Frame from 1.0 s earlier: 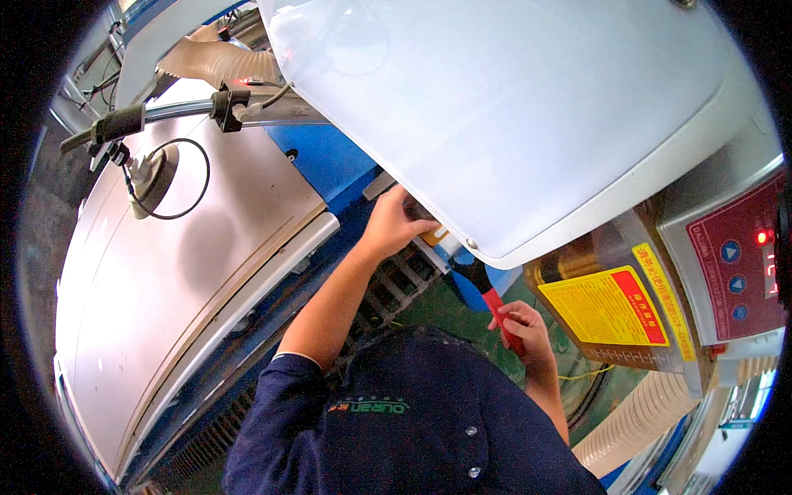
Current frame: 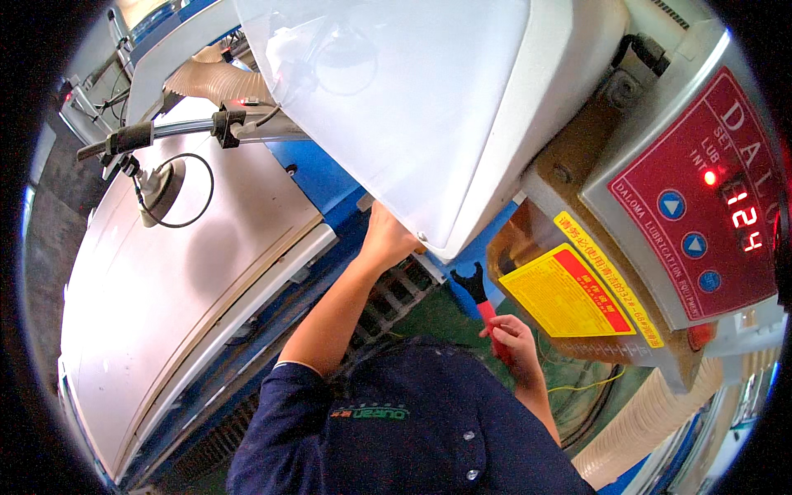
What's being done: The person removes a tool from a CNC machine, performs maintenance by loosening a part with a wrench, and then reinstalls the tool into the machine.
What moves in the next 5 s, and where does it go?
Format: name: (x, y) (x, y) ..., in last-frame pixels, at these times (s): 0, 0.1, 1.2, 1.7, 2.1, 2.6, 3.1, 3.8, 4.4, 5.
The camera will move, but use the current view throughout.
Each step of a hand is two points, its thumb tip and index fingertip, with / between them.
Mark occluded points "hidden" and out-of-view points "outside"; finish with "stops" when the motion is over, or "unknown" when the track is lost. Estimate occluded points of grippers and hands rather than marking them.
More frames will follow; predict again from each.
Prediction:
red-handled black collet wrench: (486, 311) (487, 310) (485, 308) (481, 308) (479, 308) (487, 290) (485, 277) (482, 284) (490, 291) (490, 291)
metal collet nut with router bit: hidden hidden hidden hidden hidden (362, 253) (354, 265) (383, 270) (541, 377) (551, 400)
left hand: (432, 233)/(420, 194) (429, 237)/(418, 200) (427, 231)/(425, 201) (423, 217)/(414, 194) (392, 196)/(388, 185) (344, 246)/(366, 253) (333, 255)/(367, 277) (369, 256)/(398, 285) (542, 363)/(547, 383) (559, 388)/(556, 400)

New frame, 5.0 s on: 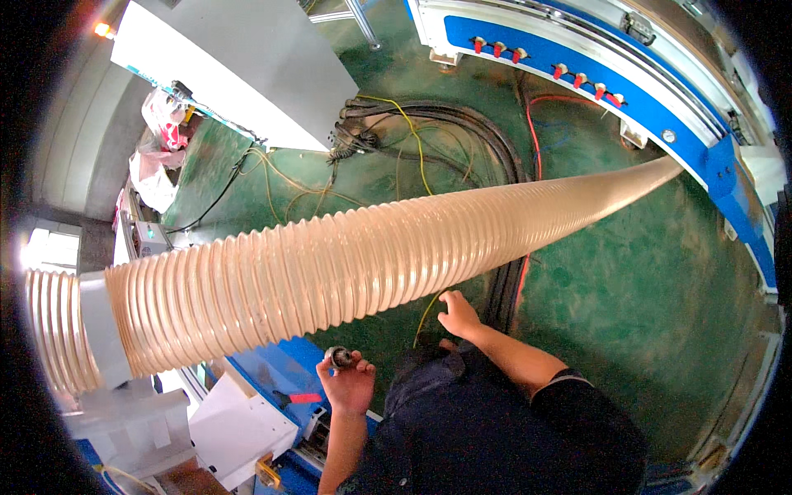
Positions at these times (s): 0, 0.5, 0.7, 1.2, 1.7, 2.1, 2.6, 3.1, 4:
metal collet nut with router bit: (340, 359) (348, 366) (348, 375) (378, 381) (418, 382) (395, 381) (314, 271) (238, 225) (185, 210)
left hand: (324, 358)/(339, 353) (336, 367)/(347, 362) (337, 377)/(349, 371) (372, 384)/(380, 379) (414, 386)/(421, 381) (392, 381)/(399, 377) (310, 275)/(316, 268) (235, 227)/(240, 225) (184, 209)/(186, 213)
right hand: (441, 313)/(443, 298) (389, 310)/(388, 312) (379, 289)/(373, 300) unknown

